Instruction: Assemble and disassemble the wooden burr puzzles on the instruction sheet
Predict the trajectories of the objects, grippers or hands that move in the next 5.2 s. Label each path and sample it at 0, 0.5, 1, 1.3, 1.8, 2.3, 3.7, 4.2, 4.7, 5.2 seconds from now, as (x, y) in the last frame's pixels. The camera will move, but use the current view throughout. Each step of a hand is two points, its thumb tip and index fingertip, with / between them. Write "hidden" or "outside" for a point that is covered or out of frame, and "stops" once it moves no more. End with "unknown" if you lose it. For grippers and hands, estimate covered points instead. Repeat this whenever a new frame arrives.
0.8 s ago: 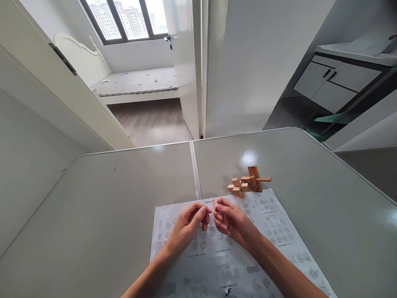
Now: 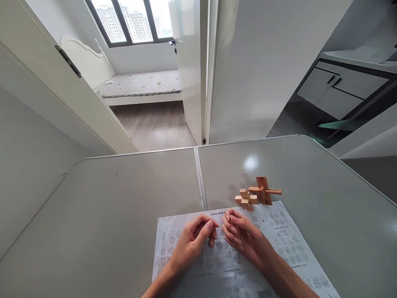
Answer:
brown slotted wooden burr puzzle: (264, 191) (264, 191) (264, 191) (264, 191) (264, 191) (264, 191) (263, 188) (265, 189) (277, 189) (259, 207)
left hand: (214, 222)/(216, 233) (214, 222)/(216, 232) (213, 221)/(215, 231) (214, 221)/(215, 231) (214, 222)/(216, 232) (215, 222)/(216, 231) (215, 222)/(216, 232) (214, 222)/(217, 233) (214, 223)/(216, 233) (217, 231)/(218, 231)
right hand: (230, 216)/(232, 226) (243, 213)/(251, 228) (255, 213)/(263, 227) (268, 211)/(274, 224) (298, 201)/(297, 208) (301, 196)/(293, 187) (290, 195)/(283, 187) (291, 197)/(289, 193) (299, 203)/(304, 207) unknown

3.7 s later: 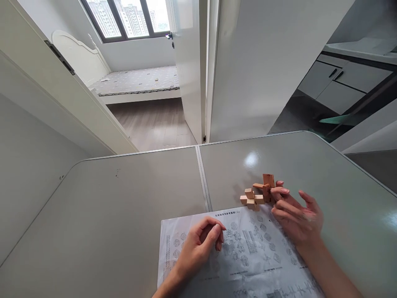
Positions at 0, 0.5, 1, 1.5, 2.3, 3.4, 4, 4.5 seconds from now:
brown slotted wooden burr puzzle: (269, 187) (271, 188) (283, 188) (266, 207) (230, 245) (224, 231) (223, 229) (223, 225)
left hand: (221, 225)/(223, 234) (221, 225)/(223, 235) (221, 226)/(222, 235) (225, 235)/(225, 233) outside/(232, 222) (245, 268)/(221, 210) (223, 231)/(220, 210) (218, 222)/(218, 221)
right hand: (297, 194)/(289, 186) (299, 196)/(296, 192) (307, 203)/(312, 206) unknown

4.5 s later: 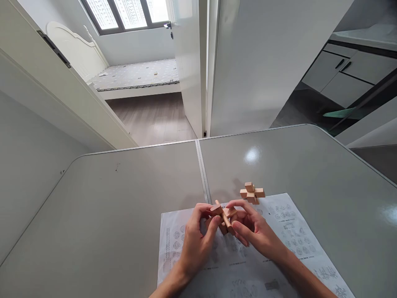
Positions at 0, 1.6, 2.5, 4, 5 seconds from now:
brown slotted wooden burr puzzle: (222, 218) (214, 217) (210, 216) (221, 227) (212, 223)
left hand: (217, 215)/(217, 214) (205, 212)/(208, 213) (198, 207)/(205, 210) (212, 225)/(221, 220) (205, 222)/(210, 221)
right hand: (233, 221)/(226, 212) (226, 242)/(234, 200) (219, 246)/(210, 216) (225, 231)/(219, 232) (227, 224)/(222, 227)

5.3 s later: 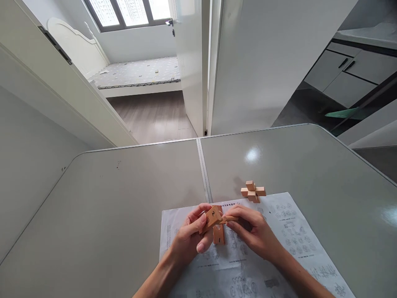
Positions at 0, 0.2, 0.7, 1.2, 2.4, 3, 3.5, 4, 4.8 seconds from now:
brown slotted wooden burr puzzle: (210, 219) (209, 217) (202, 212) (215, 203) (214, 202) (213, 202) (215, 201) (214, 201) (166, 208)
brown notched wooden slat: (218, 228) (218, 228) (218, 228) (218, 228) (221, 215) (220, 215) (223, 215) (222, 210) (177, 210)
brown notched wooden slat: (228, 219) (227, 218) (225, 214) (233, 224) (233, 223) (232, 222) (232, 221) (229, 223) (187, 213)
left hand: (204, 215)/(210, 211) (204, 213)/(210, 211) (200, 208)/(204, 204) (210, 214)/(222, 209) (212, 217)/(222, 204) (218, 219)/(220, 201) (229, 229)/(224, 200) (227, 232)/(230, 203) (182, 227)/(185, 203)
right hand: (227, 221)/(224, 224) (227, 220)/(225, 224) (232, 214)/(229, 220) (231, 212)/(237, 226) (231, 207)/(231, 204) stops

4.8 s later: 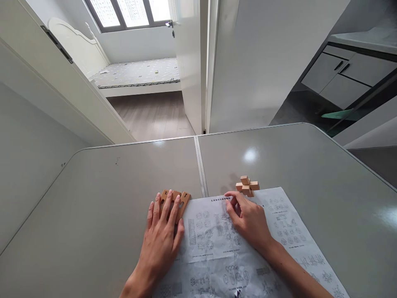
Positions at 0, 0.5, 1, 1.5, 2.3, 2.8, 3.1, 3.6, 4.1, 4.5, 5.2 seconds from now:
pale wooden block burr puzzle: (247, 185) (247, 185) (247, 185) (248, 182) (232, 200) (221, 203) (222, 205) (222, 207) (225, 219) (223, 214) (223, 212)
left hand: (178, 220)/(181, 196) (227, 225)/(239, 209) (226, 216)/(233, 210) (226, 217)/(234, 212) (217, 205)/(222, 192) (224, 217)/(225, 195) (227, 225)/(224, 193) (233, 232)/(219, 195) (235, 250)/(232, 205) (240, 241)/(227, 202) (241, 234)/(222, 200)
right hand: (228, 201)/(226, 200) (235, 196)/(233, 192) (237, 192)/(241, 183) (236, 190)/(240, 185) (230, 226)/(230, 225) (228, 228)/(224, 232) (232, 226)/(228, 236) (229, 209)/(223, 208) (224, 225)/(228, 238) (221, 217)/(225, 226) (225, 213)/(223, 217)

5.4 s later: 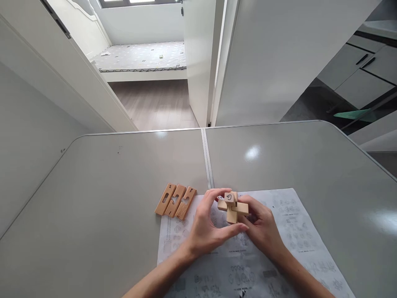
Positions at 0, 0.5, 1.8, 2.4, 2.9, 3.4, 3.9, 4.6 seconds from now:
pale wooden block burr puzzle: (233, 207) (231, 209) (226, 202) (227, 205) (230, 205) (230, 215) (215, 199) (215, 197)
left hand: (246, 226)/(232, 194) (244, 223)/(237, 199) (231, 208)/(234, 197) (235, 211)/(237, 201) (237, 214)/(238, 196) (225, 196)/(243, 205) (204, 182)/(221, 190) (216, 188)/(220, 188)
right hand: (234, 209)/(233, 211) (236, 212)/(242, 217) (238, 208)/(232, 207) (236, 208)/(231, 210) (236, 216)/(231, 206) (226, 231)/(220, 210) (220, 236)/(224, 230) (222, 224)/(229, 225)

